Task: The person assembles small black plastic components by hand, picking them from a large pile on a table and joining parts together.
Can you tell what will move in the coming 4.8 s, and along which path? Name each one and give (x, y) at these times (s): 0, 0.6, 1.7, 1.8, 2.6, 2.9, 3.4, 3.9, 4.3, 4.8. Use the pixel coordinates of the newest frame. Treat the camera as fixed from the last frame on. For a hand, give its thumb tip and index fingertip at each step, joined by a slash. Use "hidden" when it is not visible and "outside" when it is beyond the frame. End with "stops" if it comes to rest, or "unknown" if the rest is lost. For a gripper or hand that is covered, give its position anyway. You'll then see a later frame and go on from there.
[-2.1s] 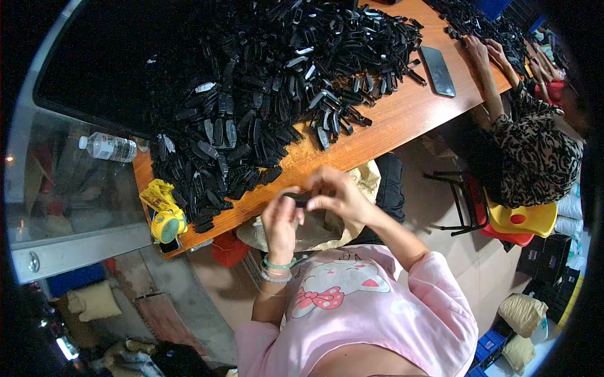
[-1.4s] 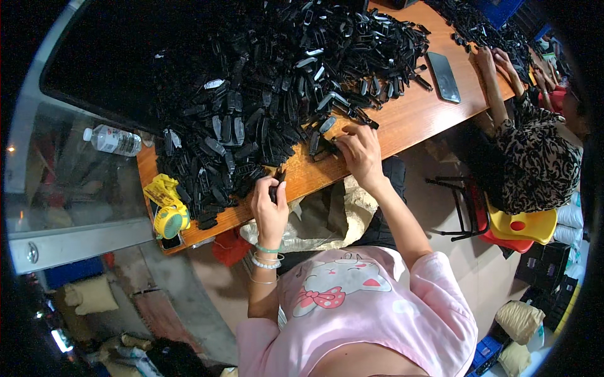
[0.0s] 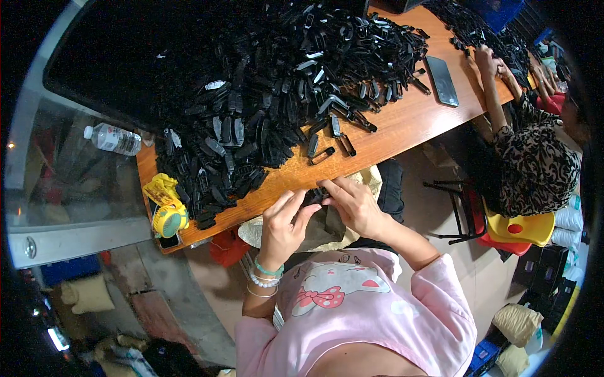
black plastic clip cover: hidden hidden (321, 178) (320, 181) (320, 188) (338, 194) hidden hidden hidden hidden
black plastic clip frame: (322, 156) (322, 156) (340, 171) (334, 175) (327, 192) (343, 193) hidden hidden hidden hidden
black plastic clip frame: (346, 145) (346, 145) (346, 145) (346, 145) (346, 145) (346, 145) (349, 146) (362, 153) (339, 188) (333, 197)
black plastic clip cover: (335, 125) (335, 125) (335, 125) (335, 125) (335, 125) (335, 125) (336, 123) (324, 152) (323, 188) (322, 197)
left hand: (315, 202)/(304, 188) (316, 196)/(318, 188) (322, 179)/(316, 165) (322, 185)/(317, 169) (322, 190)/(322, 177) (328, 199)/(330, 183) (330, 126)/(327, 142) (328, 154)/(324, 150) (326, 194)/(320, 184) (322, 204)/(315, 191)
right hand: (327, 200)/(323, 178) (324, 201)/(322, 178) (347, 168)/(338, 156) (342, 174)/(333, 161) (332, 198)/(327, 173) (339, 202)/(338, 182) (345, 154)/(352, 145) (361, 158)/(357, 144) (339, 193)/(330, 175) (336, 203)/(329, 182)

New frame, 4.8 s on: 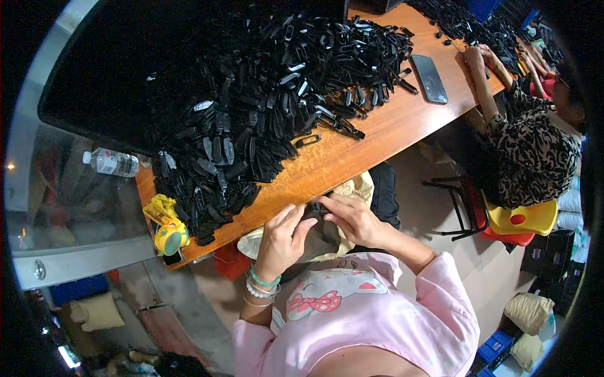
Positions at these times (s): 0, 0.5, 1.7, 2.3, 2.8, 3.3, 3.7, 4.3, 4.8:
left hand: (312, 216)/(305, 204) (316, 218)/(310, 209) (366, 187)/(372, 173) (393, 153)/(397, 145) (369, 167)/(380, 155) (375, 172)/(382, 162) (371, 174)/(382, 157) (360, 189)/(373, 174) (367, 196)/(375, 174)
right hand: (327, 214)/(318, 194) (330, 221)/(320, 199) (404, 25)/(400, 23) (356, 36)/(354, 36) (372, 48)/(373, 45) (381, 62)/(385, 55) (379, 33)/(378, 31) (311, 29)/(308, 28) (303, 25)/(298, 17)

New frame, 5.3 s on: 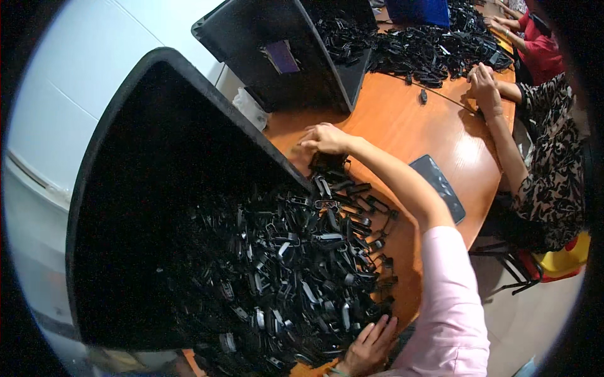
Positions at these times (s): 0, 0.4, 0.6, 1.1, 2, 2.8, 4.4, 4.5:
left hand: (391, 344)/(397, 326) (389, 332)/(393, 315) (390, 331)/(393, 314) (391, 346)/(396, 328) (380, 345)/(378, 335) (385, 373)/(377, 376) outside outside
right hand: (296, 152)/(297, 151) (320, 179)/(315, 175) (325, 173)/(326, 175) (322, 123)/(332, 115) (384, 302)/(368, 297) (374, 359)/(354, 351) outside outside

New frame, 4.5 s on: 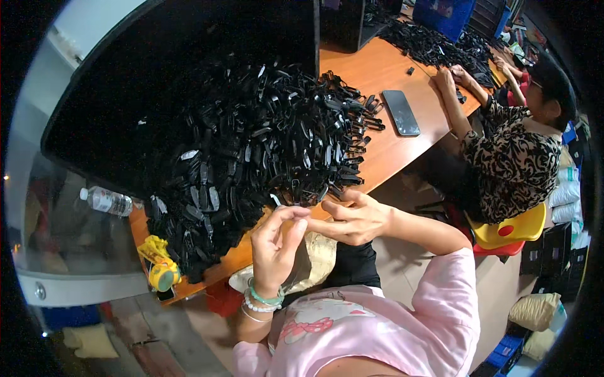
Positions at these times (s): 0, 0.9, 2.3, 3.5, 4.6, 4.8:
black plastic clip cover: hidden hidden (278, 247) (240, 254) hidden hidden
left hand: (302, 218)/(306, 209) (313, 258)/(313, 248) (281, 250)/(273, 240) (224, 239)/(241, 243) (281, 254)/(277, 243) (279, 257)/(274, 247)
right hand: (332, 228)/(314, 220) (323, 268)/(317, 268) (292, 247)/(284, 234) (296, 218)/(295, 200) (292, 253)/(282, 236) (294, 257)/(285, 242)

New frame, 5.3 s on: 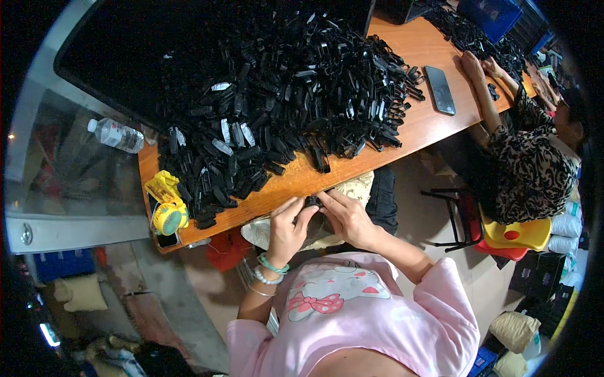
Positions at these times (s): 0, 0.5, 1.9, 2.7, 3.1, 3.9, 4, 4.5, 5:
black plastic clip cover: hidden hidden (276, 194) (308, 205) (312, 202) hidden hidden hidden hidden
black plastic clip frame: hidden hidden (326, 174) (320, 205) (319, 204) hidden hidden hidden hidden
black plastic clip frame: hidden hidden (310, 165) (310, 165) (310, 165) (311, 172) (312, 175) (325, 175) (318, 198)
black plastic clip cover: hidden hidden hidden hidden hidden hidden hidden (290, 178) (307, 200)
left hand: (314, 206)/(307, 197) (301, 207)/(304, 198) (282, 192)/(276, 188) (312, 211)/(306, 199) (315, 205)/(310, 198) (280, 170)/(280, 171) (277, 174)/(278, 164) (294, 178)/(287, 167) (310, 205)/(299, 204)
right hand: (322, 213)/(316, 192) (315, 221)/(316, 200) (321, 176)/(331, 168) (320, 214)/(316, 195) (321, 214)/(318, 194) (320, 175)/(314, 165) (320, 179)/(314, 171) (329, 181)/(323, 168) (322, 202)/(314, 184)

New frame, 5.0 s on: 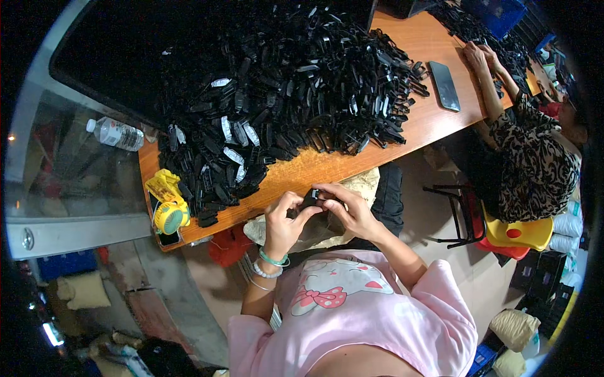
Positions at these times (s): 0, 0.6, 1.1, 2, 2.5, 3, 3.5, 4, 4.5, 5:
black plastic clip cover: hidden hidden hidden hidden hidden (295, 182) (293, 190) (299, 204) (303, 207) (268, 214)
black plastic clip frame: hidden hidden hidden hidden (320, 150) (324, 153) (317, 165) (313, 203) (308, 207) hidden
left hand: (313, 203)/(301, 202) (312, 208)/(303, 201) (322, 201)/(321, 193) (311, 212)/(310, 208) (258, 160)/(245, 153) (296, 181)/(289, 172) (294, 194)/(288, 184) (297, 209)/(291, 195) (309, 207)/(303, 196) (253, 195)/(266, 200)
right hand: (324, 200)/(316, 182) (327, 210)/(321, 190) (326, 212)/(324, 190) (328, 179)/(327, 171) (317, 169)/(318, 158) (332, 165)/(326, 152) (324, 174)/(321, 165) (318, 211)/(307, 189) (319, 220)/(309, 193) (309, 188)/(303, 175)

